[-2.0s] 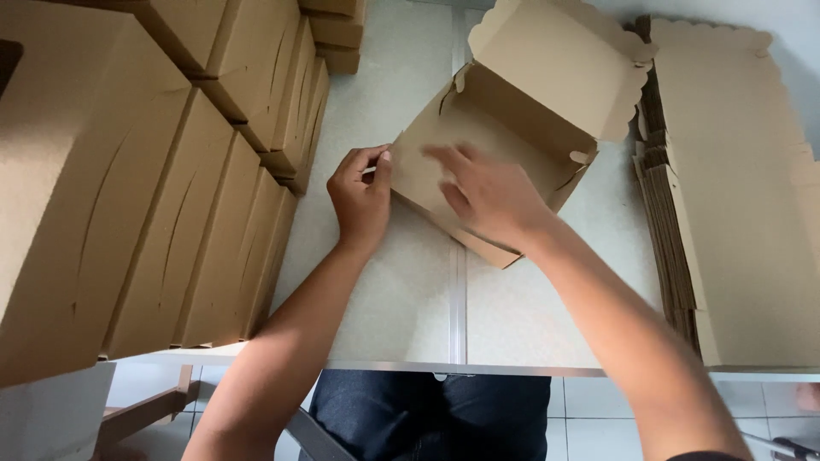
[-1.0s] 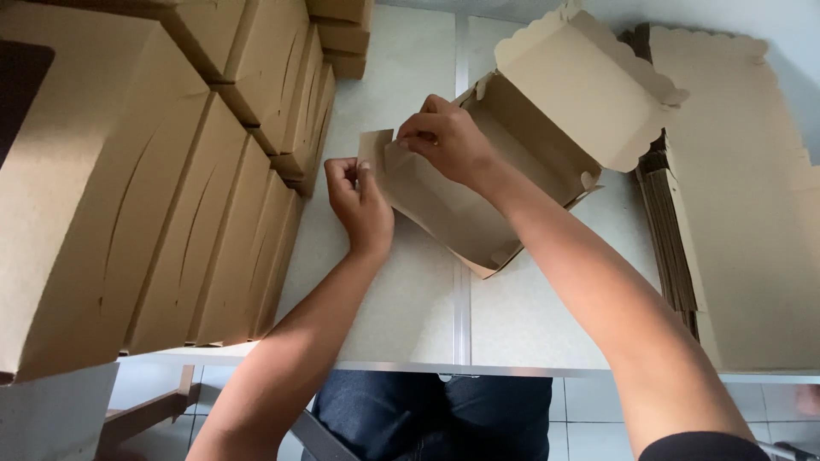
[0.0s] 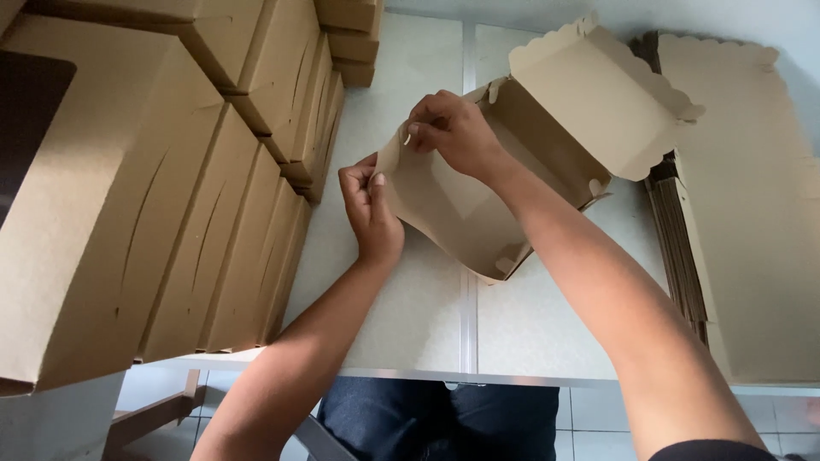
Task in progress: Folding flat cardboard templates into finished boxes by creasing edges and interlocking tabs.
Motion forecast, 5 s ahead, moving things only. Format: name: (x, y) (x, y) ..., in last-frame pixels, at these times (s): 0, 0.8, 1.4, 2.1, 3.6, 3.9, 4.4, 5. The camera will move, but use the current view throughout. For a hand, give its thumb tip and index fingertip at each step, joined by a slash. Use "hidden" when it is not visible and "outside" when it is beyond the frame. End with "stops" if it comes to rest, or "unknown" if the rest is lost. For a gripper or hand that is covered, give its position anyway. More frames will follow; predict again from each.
left hand: (376, 174)/(379, 175) (391, 174)/(397, 166) (401, 169)/(407, 163) (410, 177)/(409, 184) (417, 178)/(411, 184) (413, 182)/(408, 186) (390, 178)/(386, 182) (392, 180)/(391, 178)
right hand: (413, 125)/(407, 126) (416, 135)/(410, 130) (408, 151)/(403, 157) (416, 159)/(414, 171) (423, 173)/(415, 178) (420, 178)/(413, 177) (657, 122)/(702, 102) (618, 148)/(654, 109)

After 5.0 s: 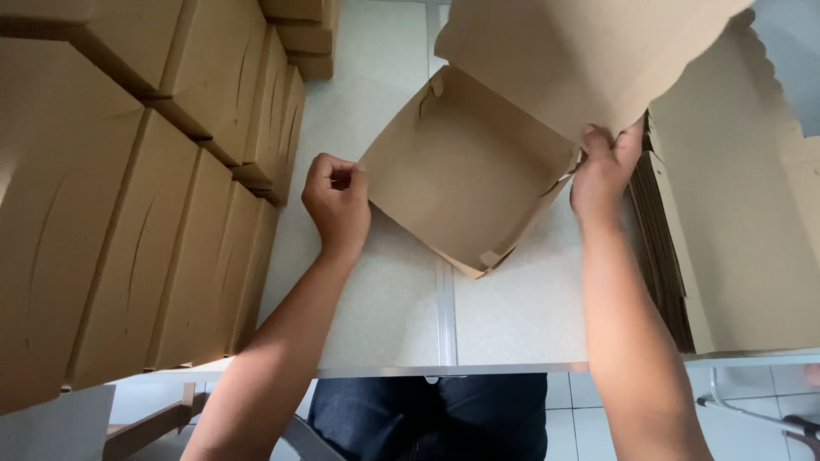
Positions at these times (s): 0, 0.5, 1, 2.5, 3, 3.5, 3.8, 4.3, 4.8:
brown cardboard box with scalloped lid: (493, 134) (441, 154) (421, 133) (414, 124) (415, 123) (417, 123) stops
left hand: (356, 176)/(354, 174) (347, 159)/(358, 159) (434, 216)/(414, 202) (421, 209)/(433, 200) (423, 212)/(437, 195) (422, 210)/(437, 194) (419, 206)/(440, 196) (411, 204)/(418, 206) (420, 205)/(429, 212)
right hand: (586, 126)/(618, 83) (489, 213)/(502, 158) (467, 202)/(469, 196) (446, 211)/(441, 209) (448, 214)/(444, 210) (446, 213)/(440, 211) (448, 205)/(442, 204) (458, 203)/(456, 201) (446, 208)/(444, 205)

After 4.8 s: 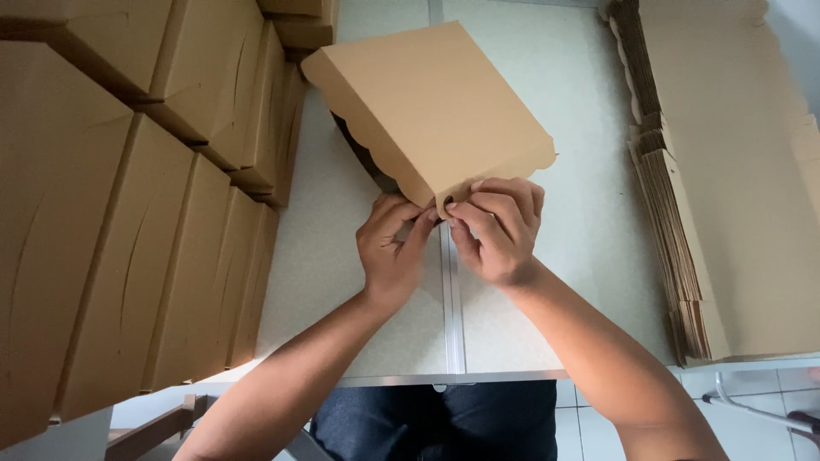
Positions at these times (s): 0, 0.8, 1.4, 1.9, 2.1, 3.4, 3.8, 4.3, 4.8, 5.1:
brown cardboard box with scalloped lid: (428, 119) (429, 118) (434, 116) (432, 116) (431, 117) (419, 99) (423, 99) (425, 106) (435, 130) (458, 133)
left hand: (428, 208)/(437, 216) (427, 210)/(436, 218) (430, 204)/(441, 216) (425, 204)/(436, 216) (426, 203)/(436, 213) (381, 170)/(377, 149) (389, 179)/(386, 162) (387, 186)/(383, 189) (436, 205)/(421, 195) (363, 171)/(328, 141)
right hand: (456, 212)/(453, 208) (453, 207)/(445, 208) (455, 208)/(448, 215) (449, 203)/(443, 206) (446, 202)/(443, 208) (476, 158)/(463, 133) (458, 160)/(464, 141) (436, 175)/(441, 154) (505, 181)/(494, 142) (595, 143)/(576, 95)

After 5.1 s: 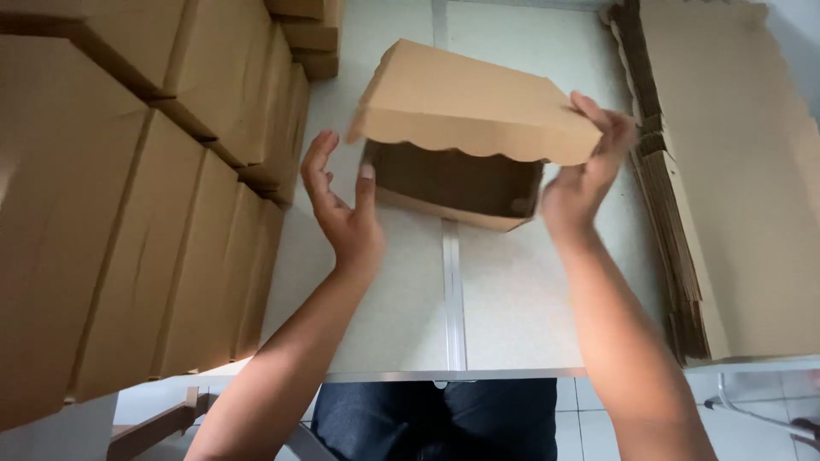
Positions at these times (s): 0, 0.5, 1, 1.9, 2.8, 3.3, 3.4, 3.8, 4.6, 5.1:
brown cardboard box with scalloped lid: (461, 131) (463, 143) (443, 126) (439, 104) (437, 96) (439, 100) (439, 101) (438, 101) (439, 107) (442, 109)
left hand: (368, 167)/(334, 138) (389, 182)/(404, 152) (401, 192)/(408, 147) (432, 195)/(441, 187) (433, 191)/(439, 185) (440, 194)/(440, 190) (439, 195)/(439, 190) (434, 195)/(434, 193) (439, 199)/(442, 203) (444, 206)/(456, 203)
right hand: (596, 140)/(577, 94) (553, 137)/(583, 105) (444, 246)/(464, 202) (464, 196)/(469, 196) (456, 191)/(461, 191) (450, 197)/(451, 196) (446, 199)/(447, 197) (445, 201)/(447, 200) (452, 204)/(454, 208) (468, 206)/(471, 209)

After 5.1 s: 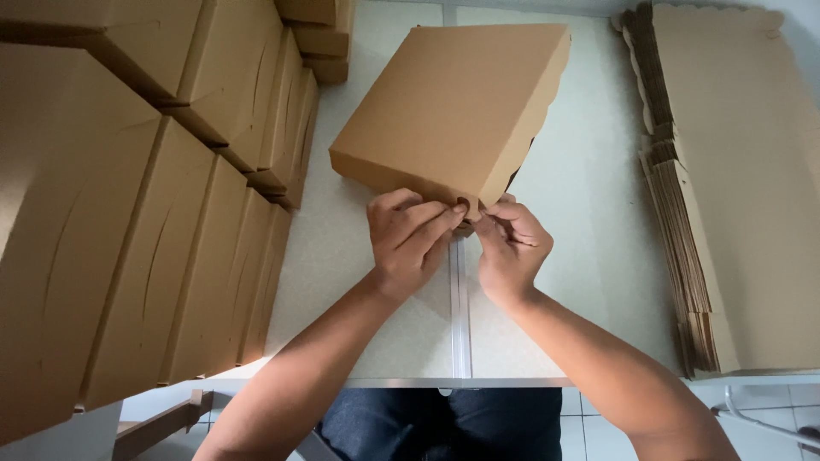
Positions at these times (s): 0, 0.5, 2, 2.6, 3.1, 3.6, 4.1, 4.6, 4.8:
brown cardboard box with scalloped lid: (451, 118) (449, 119) (431, 109) (432, 109) (447, 111) (444, 102) (428, 102) (460, 96) (458, 96)
left hand: (453, 216)/(464, 213) (447, 207)/(451, 207) (378, 171)/(381, 132) (383, 173)/(344, 131) (391, 176)/(343, 133) (360, 155)/(353, 126) (346, 148)/(341, 122) (393, 168)/(388, 126) (400, 168)/(391, 130)
right hand: (475, 214)/(479, 217) (455, 223)/(466, 214) (529, 146)/(559, 102) (527, 157)/(533, 114) (547, 136)/(554, 122) (525, 138)/(540, 132) (505, 145)/(520, 136) (549, 151)/(546, 112) (552, 146)/(544, 107)

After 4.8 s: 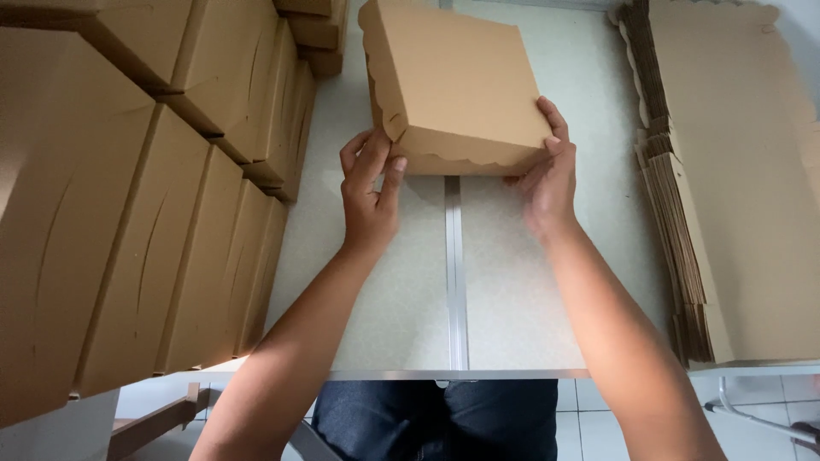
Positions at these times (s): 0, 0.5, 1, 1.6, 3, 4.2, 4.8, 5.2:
brown cardboard box with scalloped lid: (455, 87) (452, 89) (446, 88) (482, 102) (443, 110) (433, 31) stops
left hand: (396, 160)/(387, 121) (381, 157)/(370, 120) (377, 155)/(357, 113) (405, 195)/(384, 120) (382, 145)/(371, 110) (389, 150)/(391, 128) (396, 154)/(385, 124) (394, 154)/(384, 125)
right hand: (548, 138)/(540, 99) (537, 151)/(534, 102) (523, 156)/(535, 96) (556, 123)/(571, 88) (462, 182)/(474, 131) (451, 73)/(457, 27) (545, 148)/(578, 109) (644, 158)/(684, 156)

